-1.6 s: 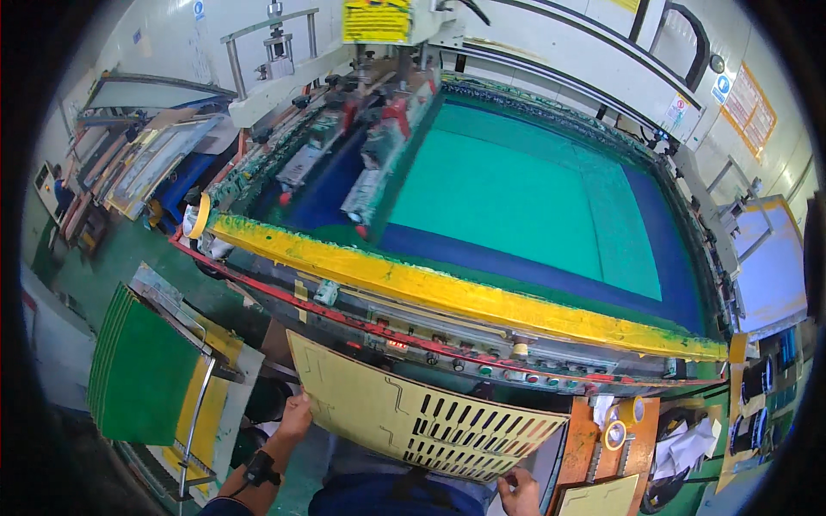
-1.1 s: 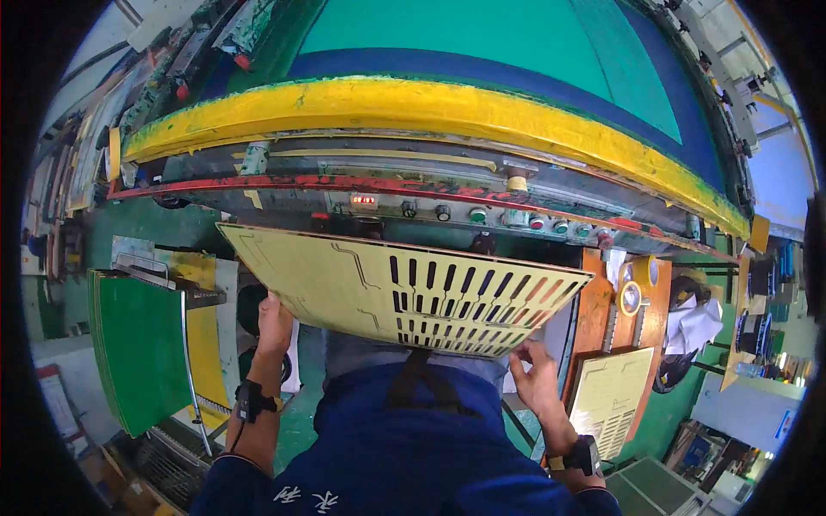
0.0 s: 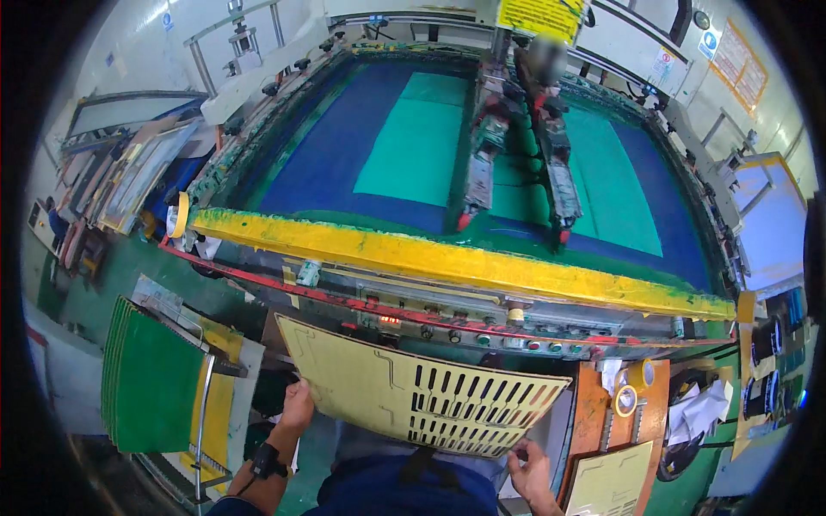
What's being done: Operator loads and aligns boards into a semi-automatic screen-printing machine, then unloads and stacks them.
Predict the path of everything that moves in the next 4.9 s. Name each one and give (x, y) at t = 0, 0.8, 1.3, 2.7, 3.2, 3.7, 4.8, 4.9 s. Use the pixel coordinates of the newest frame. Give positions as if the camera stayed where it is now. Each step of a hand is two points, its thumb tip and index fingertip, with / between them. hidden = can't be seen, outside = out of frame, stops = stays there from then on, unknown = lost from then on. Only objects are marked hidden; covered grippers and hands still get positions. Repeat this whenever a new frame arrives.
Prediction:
green coated circuit board: hidden hidden hidden (466, 194) (468, 179) (470, 145) (223, 227) (223, 226)
slotted circuit board: (416, 397) (415, 404) (415, 405) (700, 297) (671, 230) (695, 239) (493, 207) (495, 208)
left hand: (304, 379)/(317, 384) (300, 384)/(315, 383) (301, 385)/(315, 380) (330, 164)/(333, 170) (365, 151)/(366, 158) (343, 156)/(343, 155) (132, 283)/(139, 281) (131, 282)/(138, 280)
right hand: (511, 455)/(518, 449) (517, 452)/(519, 449) (517, 452)/(519, 449) (741, 359)/(738, 356) (745, 315)/(743, 310) (743, 326)/(737, 321) (604, 208)/(602, 208) (602, 207)/(601, 208)

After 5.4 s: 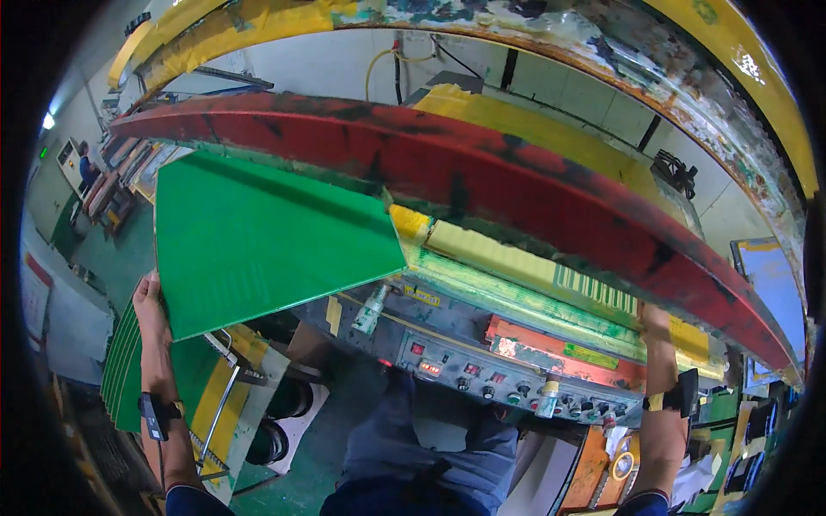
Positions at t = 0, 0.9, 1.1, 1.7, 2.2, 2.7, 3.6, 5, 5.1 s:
green coated circuit board: (265, 240) (262, 231) (265, 227) (255, 220) (182, 331) (91, 369) (110, 362) (152, 373) (152, 373)
slotted circuit board: (542, 261) (543, 219) (545, 217) (551, 221) (551, 221) (551, 221) hidden hidden hidden
left hand: (153, 272)/(162, 272) (157, 276)/(165, 273) (160, 274)/(167, 273) (154, 287)/(162, 285) (122, 414)/(133, 404) (115, 453)/(95, 433) (136, 449)/(117, 437) (185, 437)/(181, 423) (221, 426)/(222, 413)
right hand: (650, 279)/(647, 280) (644, 273)/(639, 287) (643, 271)/(641, 290) (437, 193)/(421, 194) (349, 267)/(313, 275) (162, 320)/(155, 275) (159, 307)/(135, 281) (257, 374)/(243, 351) (274, 401)/(261, 381)

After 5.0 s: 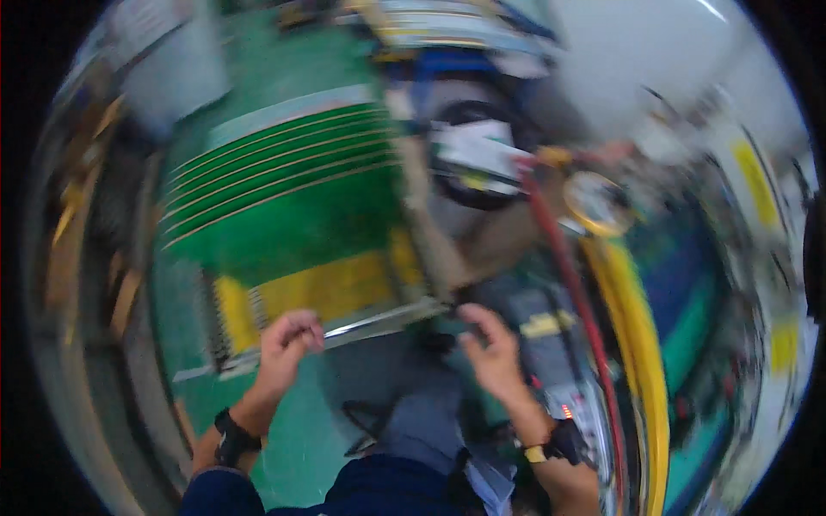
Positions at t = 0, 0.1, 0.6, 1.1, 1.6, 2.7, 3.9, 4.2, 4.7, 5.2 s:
slotted circuit board: (649, 352) (649, 352) (649, 352) (649, 352) (649, 352) (649, 352) (649, 352) (649, 352) (649, 352) (593, 301)
left hand: (306, 339)/(311, 322) (387, 362)/(398, 350) (684, 296)/(678, 302) (681, 275)/(671, 284) (681, 287)/(671, 294) (635, 209)/(631, 219) (609, 197)/(605, 207) (546, 271)/(550, 272) (558, 244)/(556, 243) (581, 239)/(579, 245)
right hand: (464, 337)/(466, 309) (483, 376)/(485, 355) (677, 489)/(668, 490) (674, 487)/(666, 489) (669, 488)/(663, 491) (677, 452)/(671, 456) (637, 407)/(636, 409) (565, 414)/(567, 413) (582, 421)/(580, 422) (633, 375)/(629, 373)

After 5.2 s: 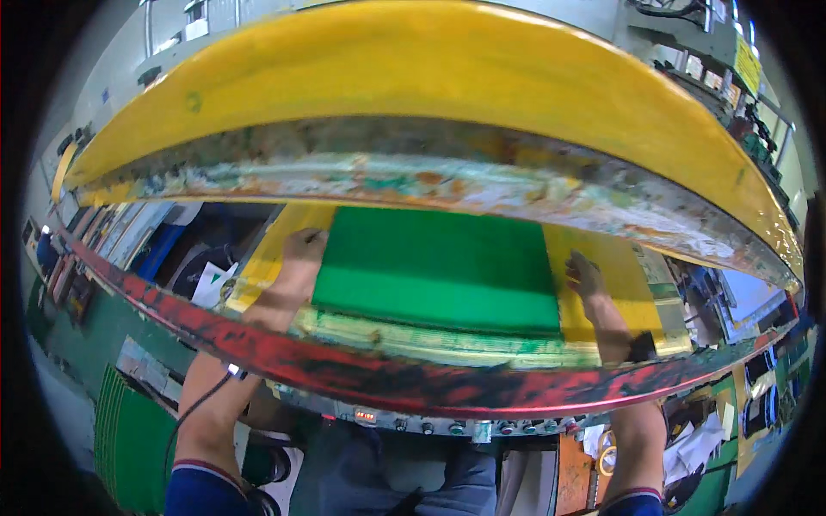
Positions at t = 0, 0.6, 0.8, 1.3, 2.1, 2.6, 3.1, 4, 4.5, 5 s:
slotted circuit board: (436, 268) (419, 339) (389, 367) (379, 332) (463, 259) (462, 256) (461, 262) (448, 255) stops
left hand: (331, 238)/(339, 246) (244, 341)/(262, 318) (207, 383)/(220, 362) (146, 327)/(174, 311) (349, 267)/(366, 236) (350, 270)/(363, 238) (341, 289)/(346, 256) (321, 314)/(320, 292) (384, 491)/(396, 481) (381, 485)/(392, 479)
right hand: (582, 256)/(574, 258) (630, 326)/(586, 306) (605, 437)/(589, 375) (629, 433)/(618, 371) (562, 285)/(569, 282) (560, 284)/(570, 277) (562, 293)/(568, 285) (560, 302)/(576, 278) (485, 493)/(485, 480) outside

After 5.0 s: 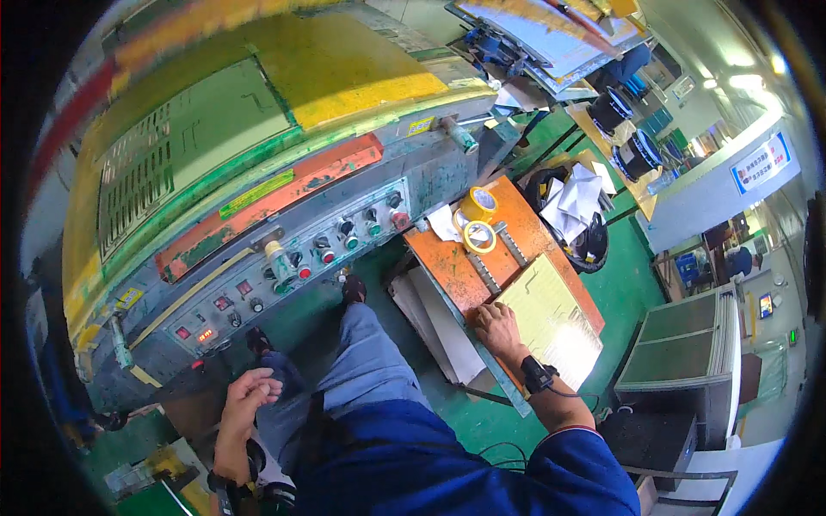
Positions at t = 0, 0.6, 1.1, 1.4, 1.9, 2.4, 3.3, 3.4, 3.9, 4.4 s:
slotted circuit board: (549, 322) (544, 327) (527, 345) (495, 339) (340, 285) (267, 320) (271, 318) (273, 317) stops
left hand: (265, 387)/(270, 373) (281, 380)/(287, 369) (400, 347)/(401, 342) (436, 335)/(441, 331) (207, 380)/(208, 359) (197, 449)/(195, 433) (199, 440)/(199, 425) (199, 437)/(199, 424) stops
right hand: (478, 326)/(480, 310) (483, 336)/(478, 323) (458, 384)/(451, 363) (439, 403)/(439, 383) (520, 322)/(487, 317) (456, 285)/(433, 280) (450, 294)/(438, 279) stops

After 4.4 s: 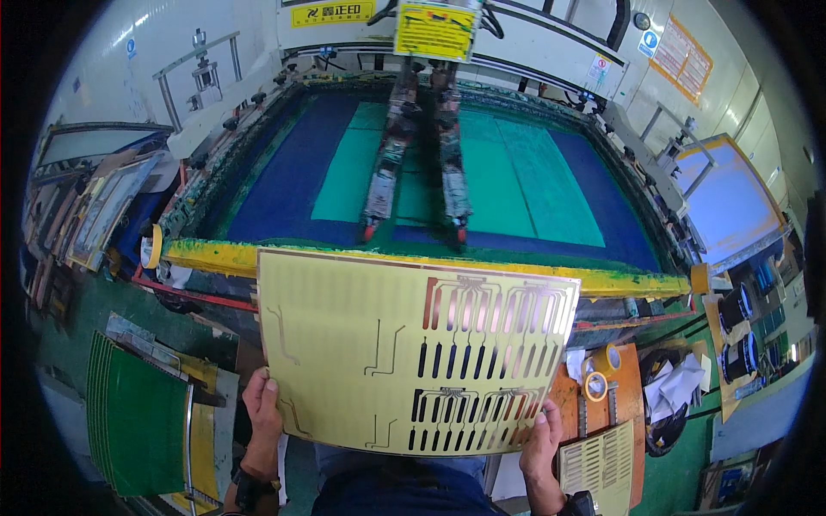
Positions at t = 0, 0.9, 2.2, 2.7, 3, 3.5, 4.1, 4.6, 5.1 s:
slotted circuit board: hidden hidden hidden (438, 215) (438, 215) (433, 205) (313, 239) (217, 273) (219, 273)
slotted circuit board: (413, 357) (413, 354) (417, 378) (613, 301) (638, 262) (621, 240) (550, 242) (442, 218) (448, 227)
left hand: (269, 381)/(279, 374) (274, 378)/(282, 371) (304, 391)/(307, 379) (345, 249)/(348, 245) (317, 215)/(319, 217) (346, 202)/(346, 206) (203, 276)/(207, 272) (142, 340)/(147, 337) (141, 339)/(144, 334)
right hand: (540, 415)/(539, 401) (536, 417)/(538, 398) (521, 423)/(519, 419) (688, 373)/(685, 367) (697, 318)/(687, 320) (692, 297)/(684, 295) (643, 288)/(633, 287) (532, 209)/(538, 202) (539, 214)/(543, 206)

